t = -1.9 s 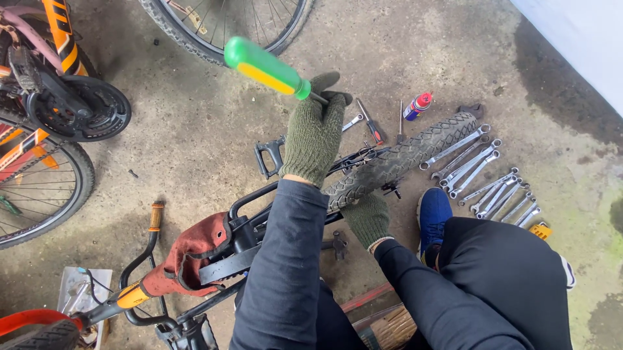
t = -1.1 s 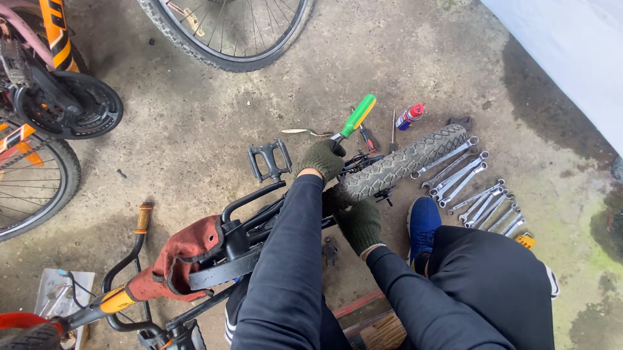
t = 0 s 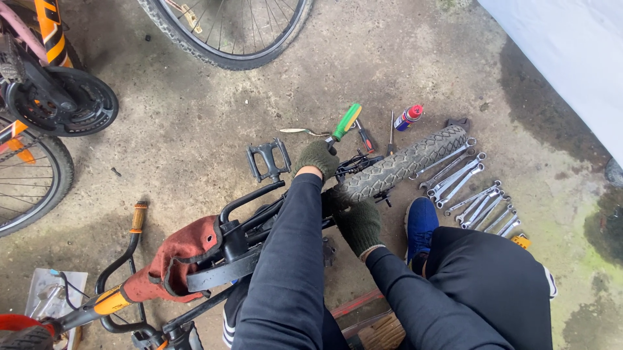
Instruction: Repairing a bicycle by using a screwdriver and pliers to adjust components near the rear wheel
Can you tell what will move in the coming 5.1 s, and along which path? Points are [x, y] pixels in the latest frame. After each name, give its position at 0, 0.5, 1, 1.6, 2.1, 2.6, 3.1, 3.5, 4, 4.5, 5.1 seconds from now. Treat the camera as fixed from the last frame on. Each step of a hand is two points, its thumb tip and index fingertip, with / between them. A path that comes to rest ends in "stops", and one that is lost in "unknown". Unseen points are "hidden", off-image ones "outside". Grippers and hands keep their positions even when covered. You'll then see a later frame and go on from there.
green and yellow screwdriver: [343, 127] [337, 124] [344, 125] [340, 127] [338, 124] [340, 126] [331, 125] stops

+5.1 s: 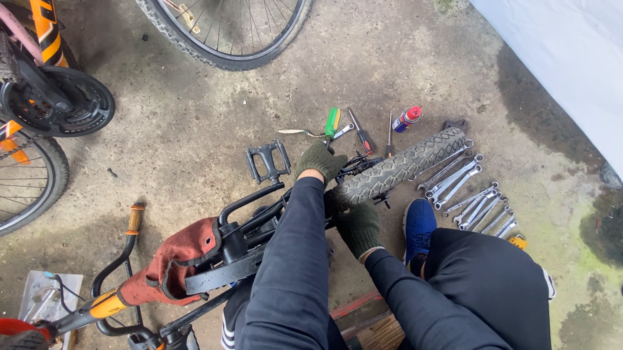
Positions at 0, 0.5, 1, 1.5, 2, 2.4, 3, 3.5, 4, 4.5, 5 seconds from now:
green and yellow screwdriver: [331, 126] [322, 123] [322, 122] [333, 111] [369, 126] [398, 119] [402, 125] [386, 109] [331, 88] [309, 161] [341, 134]
orange-handled pliers: hidden hidden hidden hidden hidden hidden hidden hidden [378, 242] [413, 254] [404, 251]
left hand: [341, 160]/[330, 156] [335, 159]/[327, 152] [333, 155]/[325, 151] [341, 152]/[333, 147] [360, 181]/[357, 177] [369, 171]/[366, 165] [371, 169]/[370, 161] [367, 160]/[365, 145] [339, 142]/[336, 135] [364, 198]/[359, 195] [383, 179]/[381, 181]
right hand: [333, 207]/[341, 205] [332, 204]/[342, 203] [333, 203]/[345, 199] [329, 210]/[340, 197] [334, 217]/[345, 215] [346, 229]/[358, 223] [347, 220]/[361, 209] [362, 226]/[378, 211] [388, 269]/[381, 223] [403, 264]/[414, 228] [403, 260]/[407, 225]

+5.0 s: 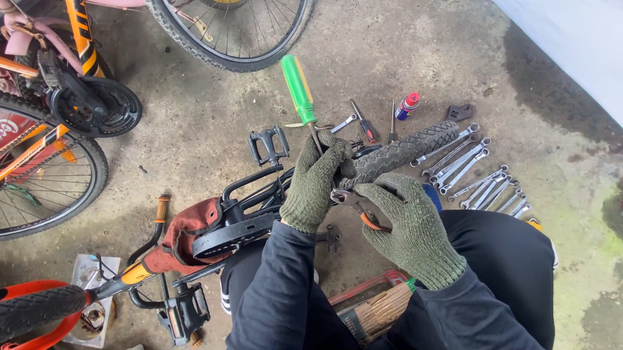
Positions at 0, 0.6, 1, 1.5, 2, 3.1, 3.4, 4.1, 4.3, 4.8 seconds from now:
green and yellow screwdriver: [304, 107] [305, 121] [301, 131] [300, 132] [303, 133] [294, 135] [293, 132] [290, 128] [296, 120] [300, 116]
orange-handled pliers: [361, 208] [377, 185] [375, 184] [374, 184] [378, 182] [380, 181] [380, 181] [382, 181] [384, 183] [378, 191]
left hand: [342, 145]/[344, 149] [341, 145]/[339, 137] [342, 145]/[340, 140] [345, 146]/[343, 143] [351, 146]/[345, 142] [354, 142]/[340, 144] [361, 146]/[348, 145] [358, 150]/[348, 146] [360, 150]/[350, 145] [361, 155]/[348, 149]
right hand: [363, 217]/[360, 183] [362, 201]/[385, 160] [367, 202]/[387, 160] [369, 204]/[380, 162] [367, 201]/[387, 162] [375, 204]/[390, 163] [372, 202]/[392, 165] [385, 195]/[405, 160] [374, 213]/[390, 169] [364, 226]/[377, 183]

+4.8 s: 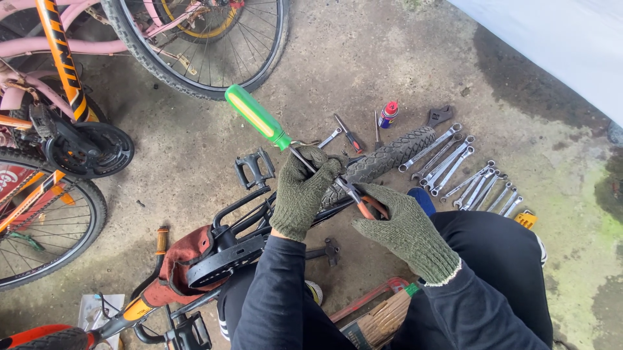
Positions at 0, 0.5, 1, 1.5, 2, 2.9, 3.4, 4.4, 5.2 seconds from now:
green and yellow screwdriver: [274, 134] [275, 140] [286, 150] [297, 160] [306, 155] [318, 165] [312, 169] [311, 166] [298, 153]
orange-handled pliers: [359, 198] [357, 190] [358, 189] [364, 186] [360, 190] [359, 190] [356, 188] [356, 190] [390, 181]
left hand: [337, 165]/[324, 161] [336, 157]/[325, 157] [328, 160]/[324, 157] [329, 163]/[329, 160] [336, 162]/[338, 159] [342, 172]/[348, 167] [342, 168]/[353, 165] [338, 172]/[346, 163] [346, 162]/[334, 157]
right hand: [349, 233]/[358, 190] [348, 216]/[362, 174] [350, 210]/[366, 168] [353, 200]/[367, 171] [358, 189]/[362, 177] [347, 185]/[360, 176] [342, 183]/[357, 181] [338, 184]/[356, 177] [361, 179]/[374, 168]

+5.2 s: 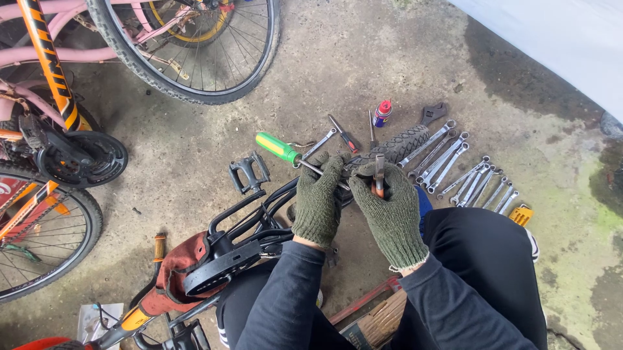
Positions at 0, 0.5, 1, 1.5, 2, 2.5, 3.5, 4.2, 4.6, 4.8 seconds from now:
green and yellow screwdriver: [288, 154] [292, 151] [299, 152] [298, 150] [293, 145] [298, 144] [290, 138] stops
orange-handled pliers: [380, 178] [372, 184] [370, 185] [367, 182] [370, 176] [372, 176] [370, 176] [365, 180] stops
left hand: [336, 161]/[325, 157] [339, 164]/[328, 157] [337, 162]/[335, 156] [340, 164]/[335, 157] [341, 169]/[333, 157] [345, 172]/[337, 157] [342, 175]/[330, 156] stops
right hand: [351, 178]/[363, 166] [347, 178]/[360, 168] [346, 182]/[362, 170] [342, 183]/[357, 165] [352, 168]/[364, 165] [359, 160]/[372, 160] [353, 176]/[369, 164] [349, 180]/[359, 171] stops

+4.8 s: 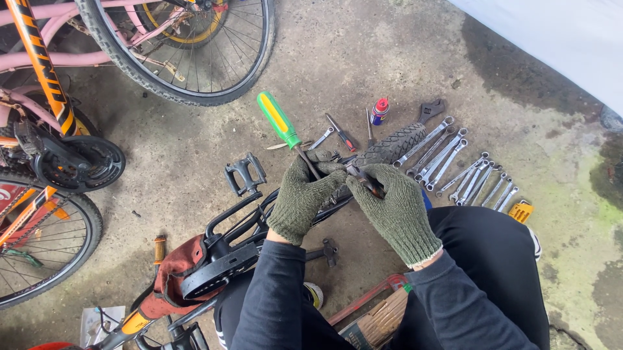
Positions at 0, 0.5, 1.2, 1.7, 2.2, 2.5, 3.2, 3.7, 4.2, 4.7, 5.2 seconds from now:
right hand: [348, 181]/[360, 172] [350, 173]/[361, 166] [347, 175]/[363, 167] [350, 178]/[364, 167] [349, 177]/[361, 166] [349, 178]/[362, 166] [355, 171]/[371, 167] [350, 176]/[364, 168] [354, 180]/[364, 169] [349, 179]/[363, 166] [354, 176]/[364, 169]

